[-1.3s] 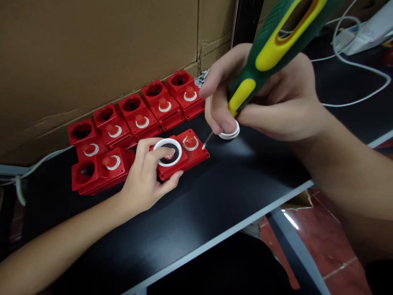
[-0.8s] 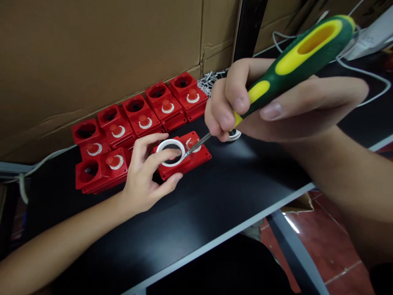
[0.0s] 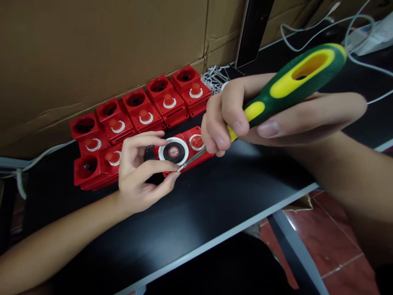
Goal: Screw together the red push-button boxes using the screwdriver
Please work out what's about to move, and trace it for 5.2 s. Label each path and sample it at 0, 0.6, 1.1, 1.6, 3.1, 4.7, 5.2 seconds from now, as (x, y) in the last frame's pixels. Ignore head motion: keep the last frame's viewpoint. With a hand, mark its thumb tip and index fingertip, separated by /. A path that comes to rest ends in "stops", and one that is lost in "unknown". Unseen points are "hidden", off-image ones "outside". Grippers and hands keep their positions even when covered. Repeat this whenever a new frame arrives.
green and yellow screwdriver: (270, 98) hidden (269, 107) hidden (285, 15) (258, 37) (215, 136)
left hand: (175, 168)/(175, 168) (178, 173)/(171, 170) (177, 170)/(171, 172) (177, 171)/(171, 176) (176, 168)/(178, 154) (175, 170)/(162, 143) (177, 172)/(164, 143)

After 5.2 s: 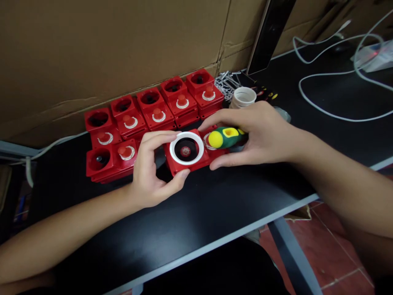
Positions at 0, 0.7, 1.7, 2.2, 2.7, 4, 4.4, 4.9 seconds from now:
green and yellow screwdriver: (228, 137) (255, 90) (221, 151) (237, 139) (292, 89) (271, 109) (311, 39) (288, 68)
red box lid with white ring: (198, 148) (227, 201) (215, 197) stops
red box base: (196, 164) (196, 153) (192, 158) (194, 157) stops
clear plastic disc: hidden hidden hidden (206, 152) (276, 113) hidden (277, 116) (277, 116)
left hand: (187, 170)/(179, 140) (204, 219)/(211, 216) (180, 172)/(179, 145) (178, 166)/(185, 151) (180, 168)/(186, 151) (184, 170)/(183, 145) (183, 169)/(184, 152) (181, 169)/(184, 154)
right hand: (205, 171)/(201, 141) (224, 104)/(232, 112) (205, 167)/(206, 158) (218, 149)/(216, 149) (272, 105)/(296, 106) (224, 110)/(225, 108) (278, 59)/(287, 66) (267, 88)/(286, 89)

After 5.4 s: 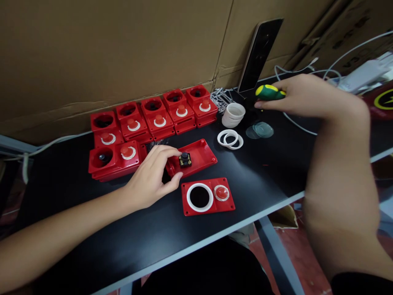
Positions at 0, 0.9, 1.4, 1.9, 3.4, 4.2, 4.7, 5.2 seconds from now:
green and yellow screwdriver: (271, 93) (264, 106) (242, 124) (238, 131) (218, 152) (214, 140) stops
red box lid with white ring: (208, 196) (208, 196) (208, 196) (208, 196) (200, 183) stops
red box base: (192, 158) (191, 159) (192, 159) (189, 158) (181, 147) stops
left hand: (178, 170)/(181, 157) (183, 176)/(184, 155) (185, 176)/(185, 157) (182, 183)/(186, 163) (183, 197)/(191, 197) (179, 184)/(185, 180) (181, 184)/(188, 172) (194, 195)/(191, 170)
right hand: (254, 105)/(273, 107) (225, 116)/(234, 122) (213, 134)/(222, 132) (214, 142)/(217, 138) (211, 145)/(201, 135) (209, 174)/(214, 178) (208, 176)/(216, 178) (209, 180)/(217, 179)

